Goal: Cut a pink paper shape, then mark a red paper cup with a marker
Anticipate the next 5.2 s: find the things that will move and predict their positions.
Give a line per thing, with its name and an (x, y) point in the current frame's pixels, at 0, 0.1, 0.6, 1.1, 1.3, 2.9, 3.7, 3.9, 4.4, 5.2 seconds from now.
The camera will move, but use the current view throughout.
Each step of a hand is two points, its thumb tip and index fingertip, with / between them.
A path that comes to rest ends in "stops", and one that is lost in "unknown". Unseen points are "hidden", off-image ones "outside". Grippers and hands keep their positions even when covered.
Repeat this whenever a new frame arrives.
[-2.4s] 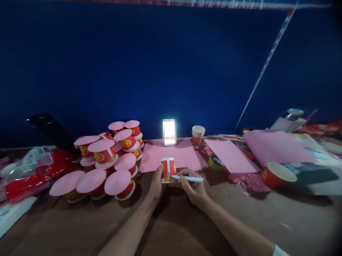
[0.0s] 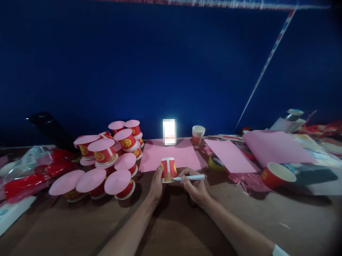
white marker pen: (189, 178) (189, 177) (189, 177) (189, 178) (188, 177) (189, 176) (189, 176) (188, 176) (188, 178) (194, 170)
right hand: (182, 175)/(180, 178) (182, 174)/(180, 178) (182, 175)/(180, 178) (181, 175)/(180, 179) (181, 175)/(180, 179) (182, 173)/(180, 176) (182, 174)/(179, 175) (181, 174)/(179, 177) (181, 176)/(179, 179) (190, 167)/(186, 168)

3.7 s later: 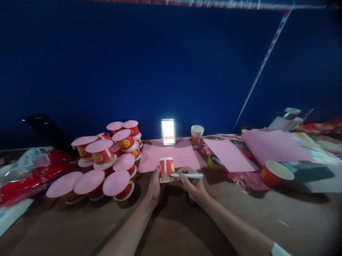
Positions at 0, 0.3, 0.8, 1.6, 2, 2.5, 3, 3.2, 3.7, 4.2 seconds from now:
white marker pen: (188, 176) (187, 176) (187, 178) (193, 170) (188, 173) (184, 174) (184, 174) (182, 174) (182, 175) (187, 173)
left hand: (160, 166)/(169, 168) (160, 166)/(168, 168) (160, 166)/(166, 169) (159, 166)/(166, 165) (160, 166)/(168, 164) (160, 168)/(163, 165) (163, 176)/(154, 165) (160, 170)/(159, 166) (159, 168)/(164, 164) (159, 166)/(166, 163)
right hand: (181, 174)/(178, 175) (180, 174)/(178, 177) (180, 176)/(178, 179) (189, 166)/(185, 167) (184, 170)/(180, 165) (181, 172)/(176, 168) (180, 175)/(175, 169) (179, 175)/(174, 168) (179, 174)/(174, 168) (183, 172)/(178, 164)

